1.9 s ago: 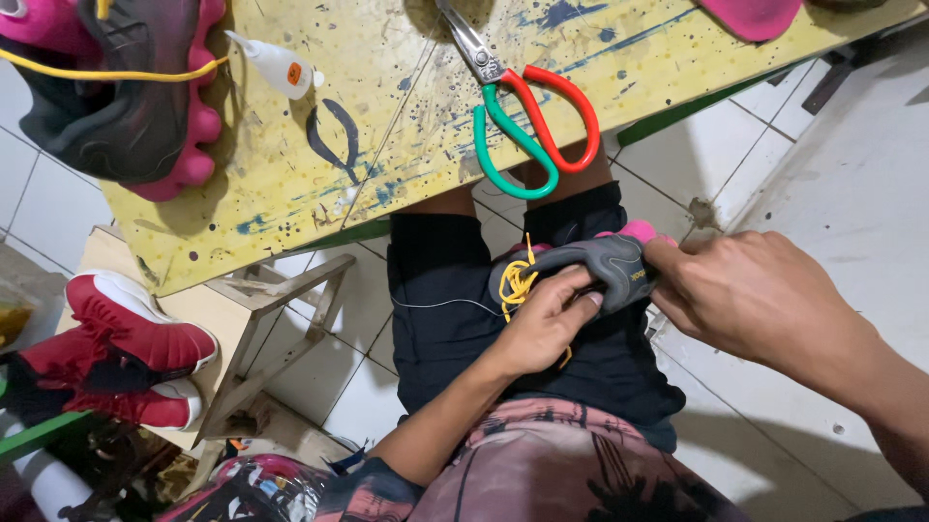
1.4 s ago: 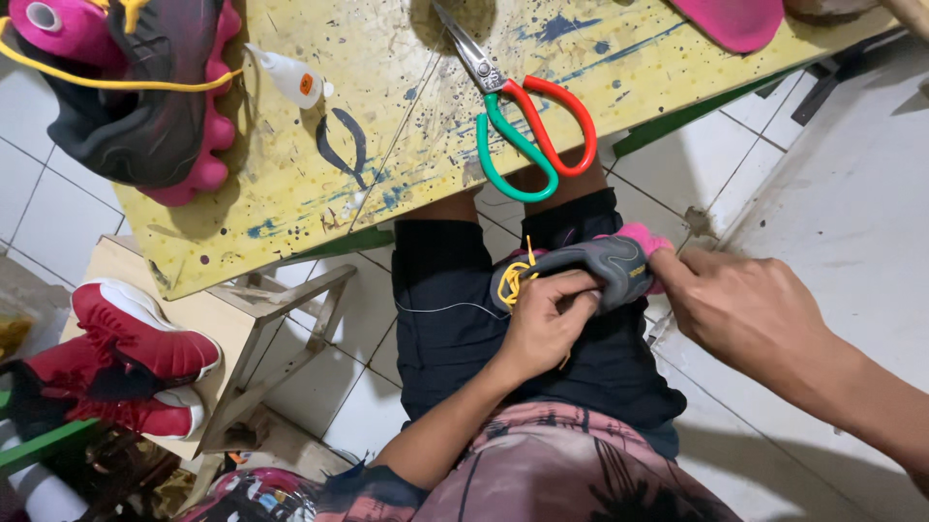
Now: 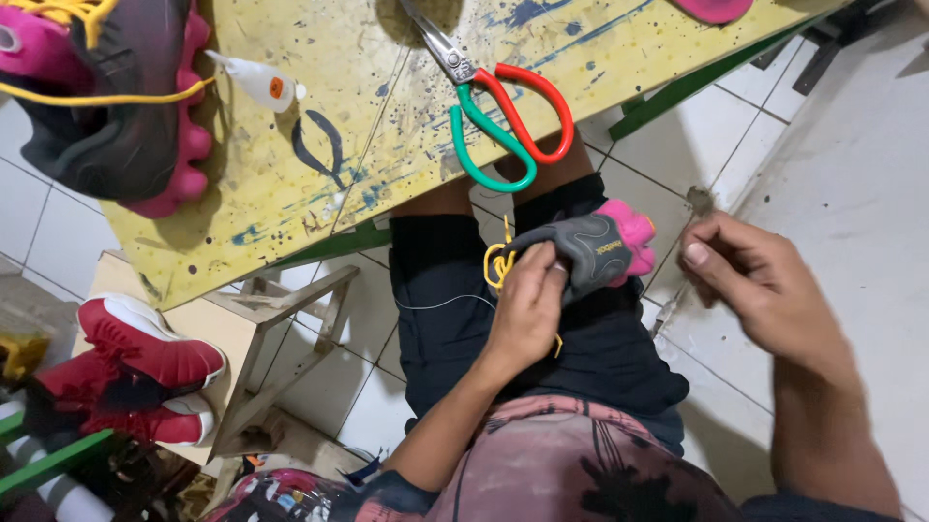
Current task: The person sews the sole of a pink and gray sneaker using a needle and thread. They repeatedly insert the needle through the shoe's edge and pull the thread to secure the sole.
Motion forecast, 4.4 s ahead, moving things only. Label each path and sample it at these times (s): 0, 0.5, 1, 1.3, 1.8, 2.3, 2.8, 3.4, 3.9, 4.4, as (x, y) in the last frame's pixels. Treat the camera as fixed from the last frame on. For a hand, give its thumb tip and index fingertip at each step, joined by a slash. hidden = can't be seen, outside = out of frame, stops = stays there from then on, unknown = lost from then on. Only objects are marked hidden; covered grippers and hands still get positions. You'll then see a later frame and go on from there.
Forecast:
stitching awl with wooden handle: (705, 284) (783, 288) (693, 246) hidden hidden hidden hidden hidden hidden (670, 261)
thin white sewing thread: (447, 302) (448, 292) (449, 295) (453, 295) (455, 293) (458, 286) (472, 283) (457, 282) stops
left hand: (560, 263)/(570, 272) (568, 263)/(563, 287) (564, 267)/(579, 269) (568, 265)/(576, 273) (558, 262)/(575, 260) (553, 260)/(577, 259) (413, 294)/(421, 323) (576, 248)/(596, 250) (568, 255)/(582, 259) (568, 257)/(578, 262)
right hand: (687, 251)/(685, 273) (731, 318)/(708, 284) (648, 247)/(620, 229) (647, 228)/(640, 225) (681, 319)/(704, 320) (614, 306)/(629, 197) (593, 286)/(605, 212) (640, 320)/(634, 279) (605, 266)/(647, 260) (609, 260)/(648, 259)

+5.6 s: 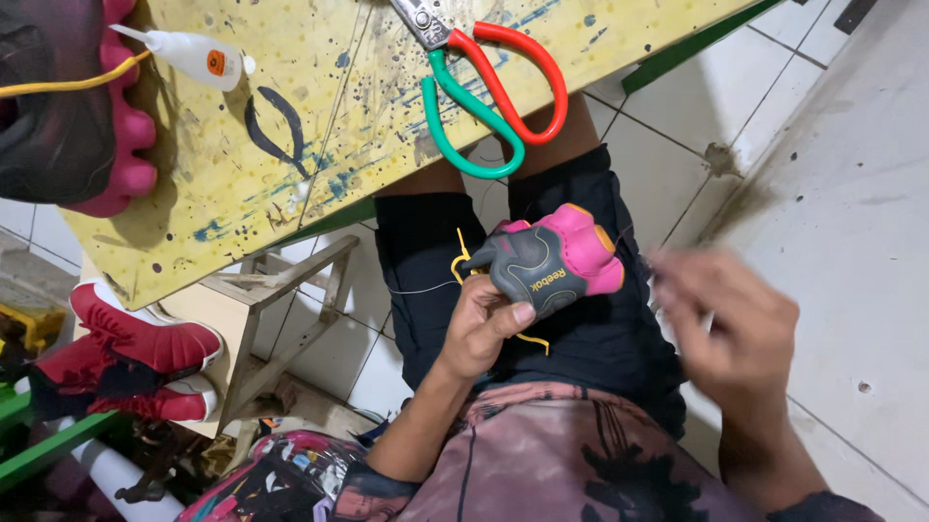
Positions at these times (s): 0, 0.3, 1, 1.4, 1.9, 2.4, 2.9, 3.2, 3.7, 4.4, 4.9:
gray and pink sneaker with yellow laces: (549, 264) (547, 265) (543, 262) (559, 257) (565, 256) (562, 248) (567, 243) (573, 244) (579, 245) stops
stitching awl with wooden handle: (664, 311) (661, 325) (661, 315) (681, 312) (655, 257) hidden hidden hidden hidden hidden hidden
thin white sewing thread: (427, 289) (427, 290) (424, 290) (429, 291) (426, 292) (424, 294) (392, 283) (402, 291) (422, 276) (420, 280) (415, 284)
left hand: (530, 308)/(547, 299) (531, 307)/(547, 298) (529, 301)/(549, 285) (557, 298)/(570, 286) (582, 294)/(571, 313) (586, 287)/(575, 306) (522, 262)/(525, 262) (539, 273)/(538, 284) (591, 263)/(618, 225) (586, 276)/(616, 235) (577, 284)/(571, 303)
right hand: (662, 281)/(651, 262) (628, 297)/(605, 282) (631, 294)/(601, 274) (649, 295)/(619, 274) (658, 271)/(616, 224) (631, 261)/(634, 221) (644, 240)/(663, 221) (684, 242)/(678, 230) (641, 258)/(666, 223) (643, 259)/(661, 229) (700, 261)/(679, 240)

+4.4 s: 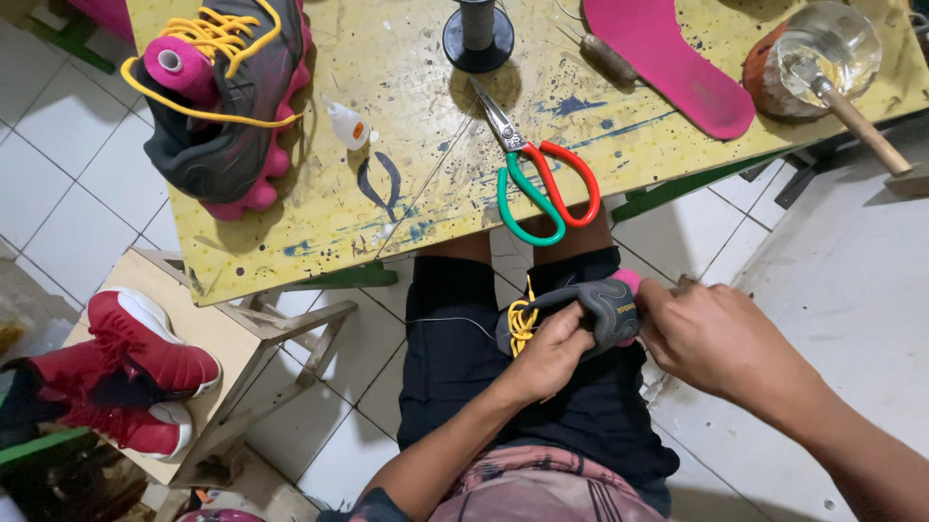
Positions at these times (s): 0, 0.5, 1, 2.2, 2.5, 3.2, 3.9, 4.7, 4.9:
gray and pink sneaker with yellow laces: (588, 315) (591, 311) (595, 305) (601, 296) (597, 295) (594, 301) (616, 345) (547, 331) (559, 337)
thin white sewing thread: (453, 319) (453, 318) (456, 319) (473, 299) (474, 300) (475, 305) (471, 321) (443, 318) (444, 321)
thin pink sewing thread: hidden hidden hidden hidden hidden (656, 305) (683, 306) (609, 356) (623, 356)
left hand: (595, 333)/(621, 303) (590, 336)/(583, 350) (595, 323)/(616, 312) (585, 304)/(591, 306) (580, 306)/(593, 297) (581, 320)/(592, 303) (594, 336)/(602, 332) (517, 324)/(529, 335) (529, 339)/(536, 338)
right hand: (643, 323)/(657, 302) (686, 331)/(670, 314) (681, 308)/(655, 299) (700, 325)/(700, 324) (696, 310)/(727, 293) (657, 301)/(657, 296) (682, 299)/(698, 293) (676, 361)/(670, 369) (674, 339)/(662, 354)

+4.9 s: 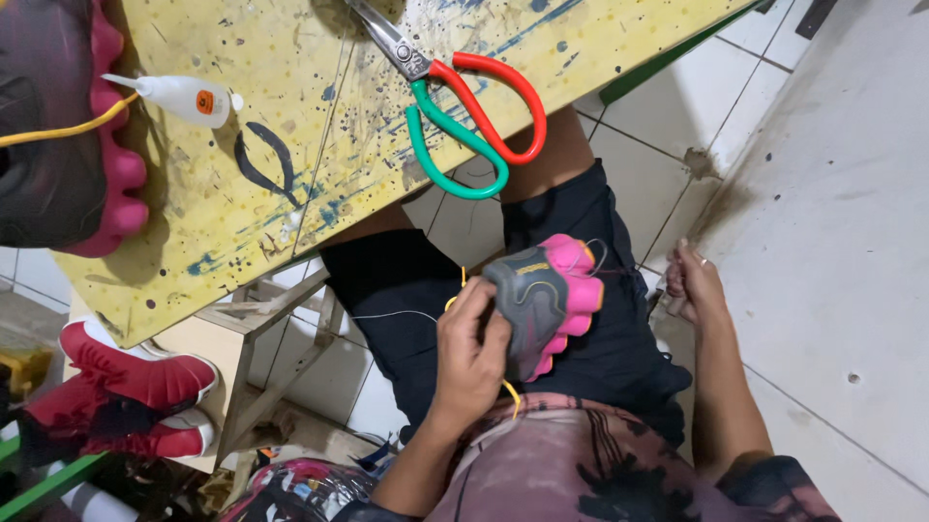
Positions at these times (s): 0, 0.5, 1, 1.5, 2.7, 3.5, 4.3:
gray and pink sneaker with yellow laces: (534, 302) (567, 291) (556, 289) (563, 283) (561, 271) (545, 288) (551, 287)
stitching awl with wooden handle: hidden hidden (656, 273) hidden (667, 262) (672, 322) (679, 316)
thin white sewing thread: (398, 313) (420, 306) (412, 299) (429, 293) stops
thin pink sewing thread: (627, 270) hidden hidden hidden hidden (632, 247) (632, 247)
left hand: (500, 311)/(508, 307) (544, 302)/(540, 302) (463, 341)/(438, 371) (550, 287)/(574, 265) (566, 319)/(569, 300) (554, 338)/(557, 314) (558, 333)/(562, 313)
right hand: (681, 241)/(669, 260) (589, 304)/(618, 217) (590, 284)/(653, 291) (590, 275)/(663, 286) (669, 222)/(677, 228) (643, 309)/(613, 292) (644, 308)/(612, 288)

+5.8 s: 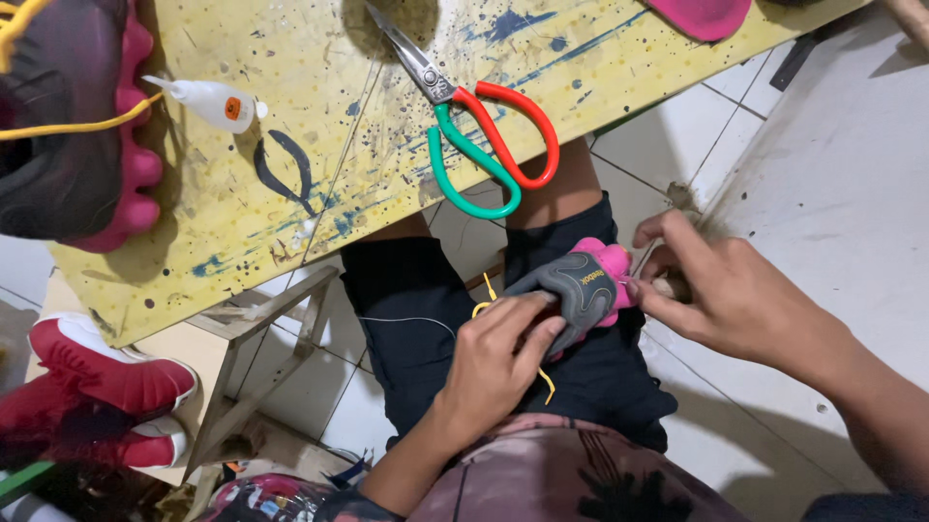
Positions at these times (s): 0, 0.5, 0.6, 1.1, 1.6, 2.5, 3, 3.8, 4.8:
gray and pink sneaker with yellow laces: (570, 294) (569, 292) (564, 292) (562, 296) (563, 293) (575, 283) (574, 279) stops
stitching awl with wooden handle: (662, 284) hidden hidden hidden hidden (675, 289) (686, 284) (685, 268) (645, 261)
thin white sewing thread: (409, 319) (401, 333) (404, 328) (407, 325) (408, 328) (425, 322) (434, 317) (442, 310) (425, 311)
left hand: (558, 321)/(555, 303) (533, 341)/(539, 346) (547, 321)/(559, 323) (577, 312)/(596, 284) (590, 318)/(579, 315) (593, 310)/(590, 295) (581, 302)/(582, 289) (581, 301)/(582, 272) (593, 306)/(570, 307)
right hand: (636, 297)/(641, 251) (640, 289)/(644, 287) (632, 284)/(643, 285) (629, 288)/(636, 283) (626, 288)/(640, 278) (643, 292)/(647, 283) (643, 276)/(628, 264) (649, 264)/(628, 253) (628, 265)/(632, 250)

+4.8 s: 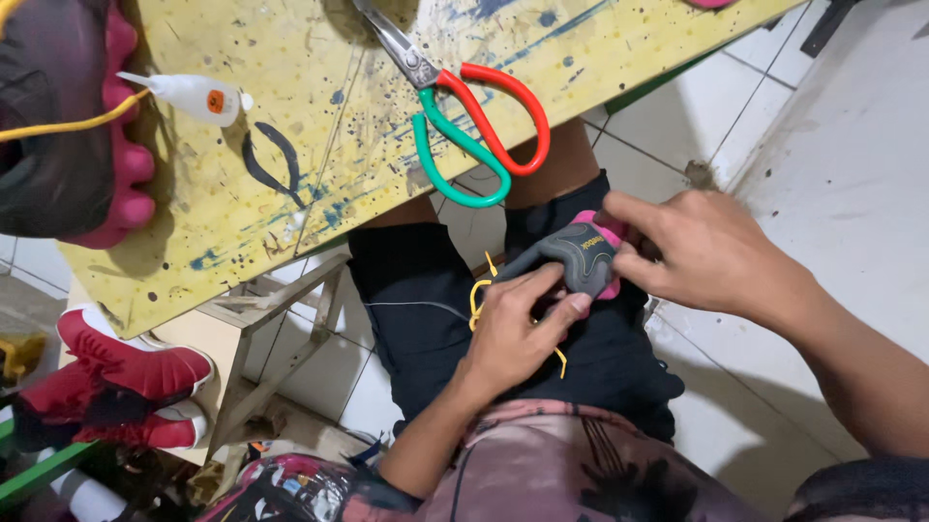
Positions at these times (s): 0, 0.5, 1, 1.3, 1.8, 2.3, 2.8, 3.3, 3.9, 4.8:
gray and pink sneaker with yellow laces: (568, 262) (571, 272) (567, 273) (572, 279) (561, 287) (571, 277) (571, 269) (574, 268) (569, 262) (563, 262)
stitching awl with wooden handle: (643, 248) hidden hidden hidden hidden hidden hidden hidden hidden (660, 232)
thin white sewing thread: (415, 303) (404, 310) (413, 310) (414, 317) (408, 322) (412, 320) (416, 319) (419, 314) (425, 302) (429, 297)
left hand: (586, 297)/(564, 297) (548, 305)/(550, 304) (557, 283)/(568, 269) (571, 300)/(585, 282) (567, 308)/(573, 311) (567, 292)/(579, 281) (572, 282)/(575, 296) (562, 281)/(564, 287) (548, 277)/(530, 310) (548, 273)/(531, 309)
right hand: (625, 253)/(630, 237) (624, 256)/(636, 253) (630, 266)/(633, 256) (637, 270)/(646, 261) (632, 275)/(645, 264) (674, 264)/(644, 252) (638, 243)/(659, 249) (724, 227)/(717, 216) (730, 281)/(684, 205) (617, 222)/(607, 215)

